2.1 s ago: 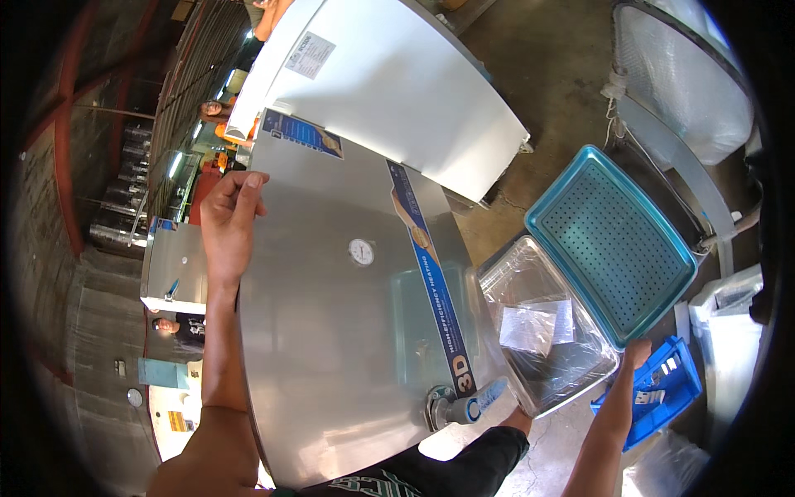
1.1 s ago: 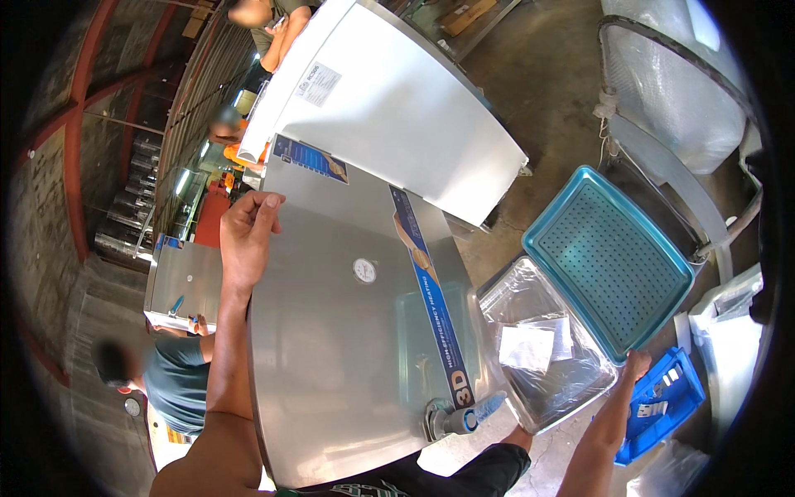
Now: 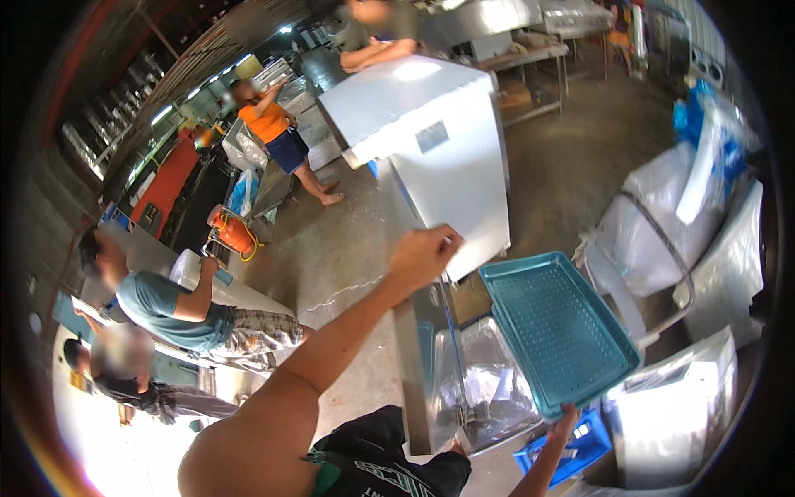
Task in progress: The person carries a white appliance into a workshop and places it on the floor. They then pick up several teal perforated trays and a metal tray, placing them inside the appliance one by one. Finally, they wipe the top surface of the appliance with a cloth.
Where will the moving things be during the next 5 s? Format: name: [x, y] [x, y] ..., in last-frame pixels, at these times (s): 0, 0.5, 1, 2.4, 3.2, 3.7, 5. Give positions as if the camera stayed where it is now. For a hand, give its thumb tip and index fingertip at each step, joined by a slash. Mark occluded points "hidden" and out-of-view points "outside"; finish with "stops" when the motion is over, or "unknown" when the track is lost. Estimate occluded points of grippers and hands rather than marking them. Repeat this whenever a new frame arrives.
teal perforated tray: [559, 333] [627, 278] [426, 192] [371, 196] [413, 156] hidden hidden
stainless steel cabinet door: [416, 317] [416, 317] hidden [455, 308] [429, 291] [434, 285] [338, 218]
left hand: [459, 242]/[454, 241] [433, 247]/[449, 232] [309, 267]/[320, 264] [305, 199]/[314, 199] [356, 147]/[349, 154] [390, 173]/[389, 170] [296, 367]/[298, 367]
right hand: [566, 407]/[574, 393] outside/[573, 490] [370, 414]/[416, 384] [513, 311]/[533, 347] [494, 323]/[499, 367] [426, 319]/[463, 308] [159, 308]/[147, 289]

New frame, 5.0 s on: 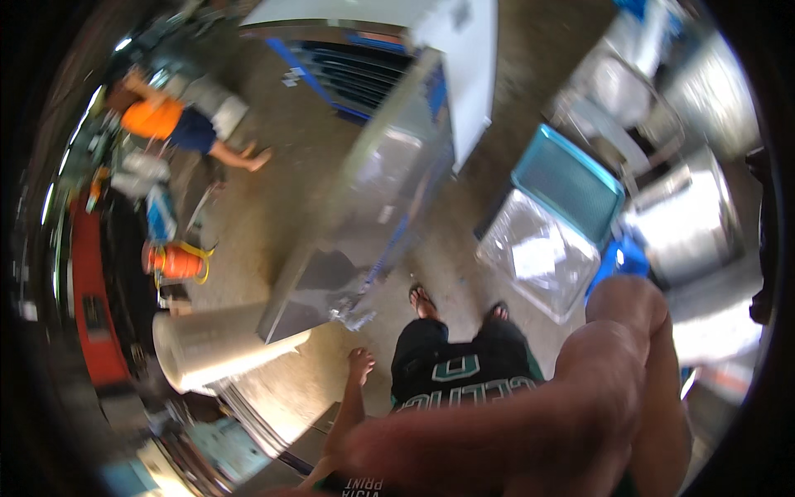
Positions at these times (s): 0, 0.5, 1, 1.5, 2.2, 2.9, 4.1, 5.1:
clear plastic bag with papers: [537, 255] [537, 255] [529, 263] [475, 238] [203, 180] [247, 97] [327, 67] [313, 69]
stainless steel cabinet door: [366, 205] [366, 205] [366, 205] [366, 205] [366, 205] [280, 112] [293, 123] [273, 111]
left hand: [367, 350]/[367, 349] [374, 295]/[376, 296] [390, 308]/[386, 309] [430, 244]/[420, 215] [221, 211]/[227, 208] [249, 100]/[262, 99] [338, 72]/[350, 68] [318, 81]/[328, 87]
right hand: outside [553, 276]/[565, 284] [537, 264]/[551, 254] [479, 251]/[478, 242] [234, 144]/[233, 118] [281, 120]/[287, 110] [294, 97]/[297, 96] [293, 96]/[295, 96]

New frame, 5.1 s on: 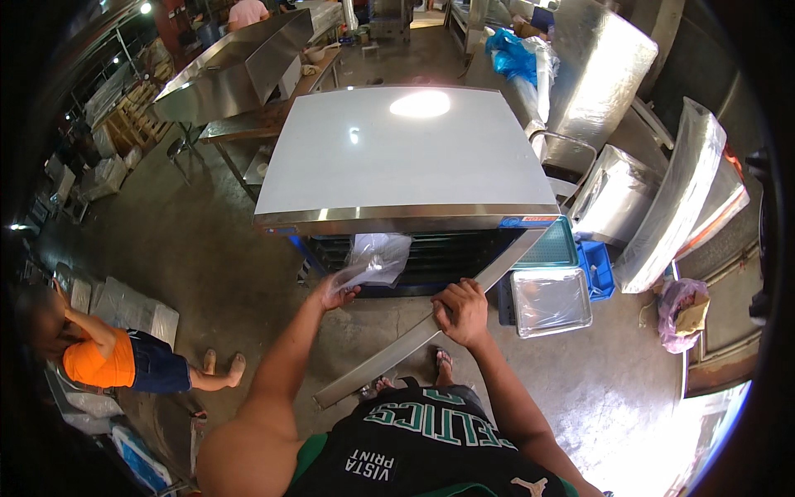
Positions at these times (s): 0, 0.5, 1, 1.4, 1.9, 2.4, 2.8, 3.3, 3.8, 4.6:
clear plastic bag with papers: [376, 260] [382, 257] [413, 237] [404, 238] hidden hidden hidden hidden hidden hidden
white and steel steamer cabinet: [407, 186] [407, 186] [407, 186] [407, 186] [407, 186] [407, 186] [407, 186] [407, 186] [407, 186] [409, 146]
stainless steel cabinet door: [426, 331] [424, 331] [425, 331] [428, 323] [375, 280] [374, 244] [366, 234] [374, 219] [374, 219] [400, 171]
left hand: [346, 269]/[357, 272] [356, 277]/[367, 276] [400, 228]/[395, 227] [322, 277]/[325, 276] [322, 371]/[303, 359] [328, 294]/[318, 292] [315, 281]/[341, 271] [307, 333]/[316, 339] [324, 367]/[321, 368] [353, 156]/[317, 159]
right hand: [438, 303]/[440, 302] [438, 303]/[440, 301] [440, 302]/[441, 300] [445, 297]/[441, 288] [367, 270]/[368, 215] [367, 233]/[368, 192] [365, 219]/[365, 183] [334, 267]/[312, 236] [290, 465]/[274, 418] [479, 194]/[478, 175]

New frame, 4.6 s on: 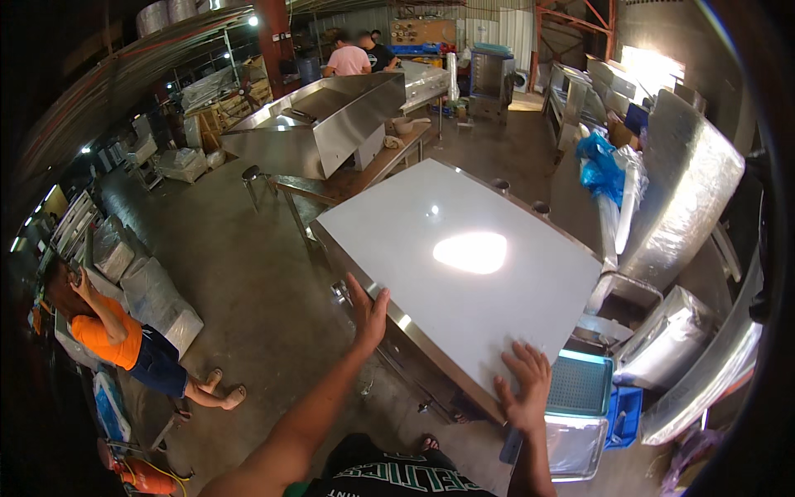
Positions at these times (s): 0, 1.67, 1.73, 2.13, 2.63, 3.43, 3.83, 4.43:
white and steel steamer cabinet: [457, 280] [449, 231] [449, 231] [449, 231] [453, 255] [488, 260] [509, 267] [518, 274]
stainless steel cabinet door: [404, 354] hidden hidden [294, 159] [321, 189] [377, 180] [418, 221] [427, 231]
left hand: [384, 288]/[349, 274] [265, 301]/[263, 306] [271, 291]/[269, 296] [354, 213]/[356, 217] [428, 179]/[436, 169] [483, 172]/[493, 164] [506, 176]/[519, 170] [514, 184]/[526, 175]
right hand: [499, 380]/[507, 358] [323, 173]/[321, 166] [325, 173]/[325, 166] [300, 150]/[313, 146] [219, 133]/[234, 120] [361, 172]/[394, 176] [525, 328]/[535, 363] [529, 370]/[512, 383]

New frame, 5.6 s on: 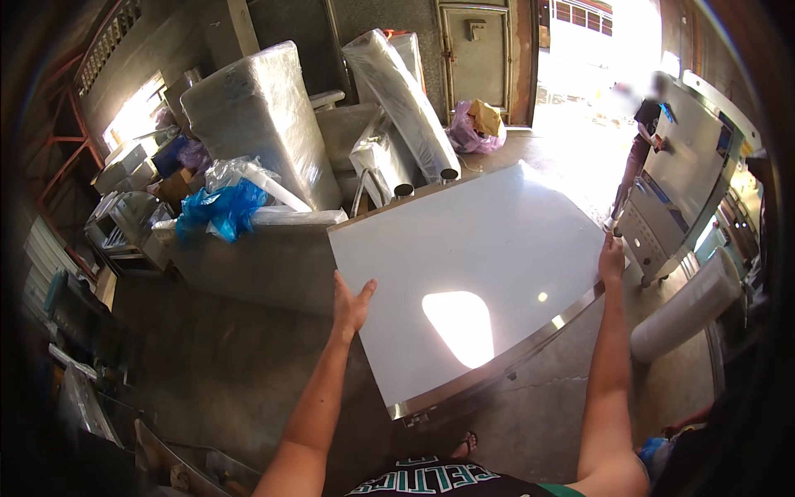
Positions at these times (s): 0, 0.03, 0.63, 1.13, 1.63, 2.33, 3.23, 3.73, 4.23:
white and steel steamer cabinet: [470, 288] [470, 288] [473, 293] [442, 330] [395, 342] [344, 321] [370, 325] [414, 323] [468, 318]
stainless steel cabinet door: [503, 375] [504, 375] hidden hidden [398, 455] [393, 470] [376, 469] [412, 443] [456, 406]
left hand: [374, 281]/[337, 270] [375, 282]/[339, 271] [389, 314]/[347, 305] [341, 353]/[302, 338] [266, 341]/[244, 323] [207, 295]/[198, 289] [233, 295]/[221, 286] [281, 290]/[265, 272] [379, 308]/[371, 282]
right hand: [607, 233]/[608, 238] [606, 232]/[608, 236] [604, 230]/[613, 231] [588, 256]/[602, 249] [529, 309]/[552, 284] [352, 396]/[366, 365] [407, 382]/[431, 346] [502, 327]/[529, 306] [604, 308]/[627, 305]

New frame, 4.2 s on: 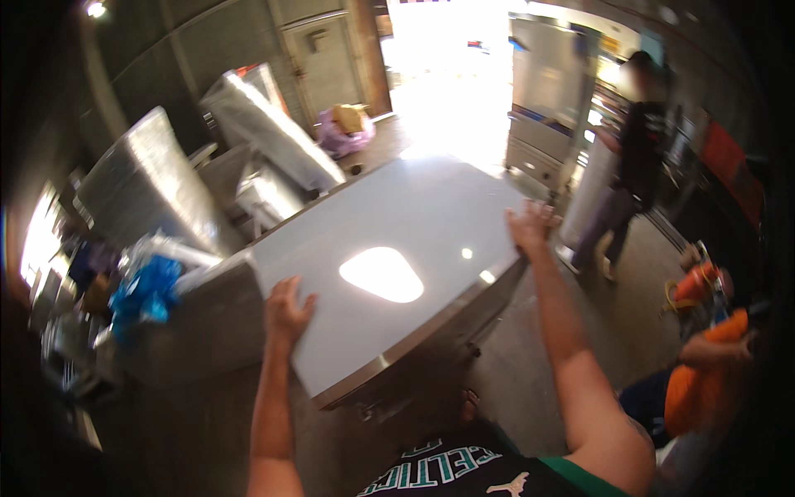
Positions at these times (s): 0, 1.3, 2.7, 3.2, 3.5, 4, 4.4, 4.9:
white and steel steamer cabinet: [397, 280] [451, 241] [432, 228] [432, 208] [414, 208] [412, 217] [413, 219] [410, 213]
left hand: [313, 295]/[297, 278] [395, 223]/[430, 219] [297, 258]/[303, 251] [370, 206]/[375, 189] [370, 210]/[376, 196] [372, 215]/[380, 203] [368, 227]/[377, 213] [364, 226]/[372, 213]
right hand: [509, 212]/[529, 201] [557, 180]/[566, 172] [492, 266]/[525, 258] [475, 290]/[509, 283] [439, 322]/[474, 323] [450, 325]/[478, 329] [451, 340]/[475, 342] [437, 340]/[463, 343]

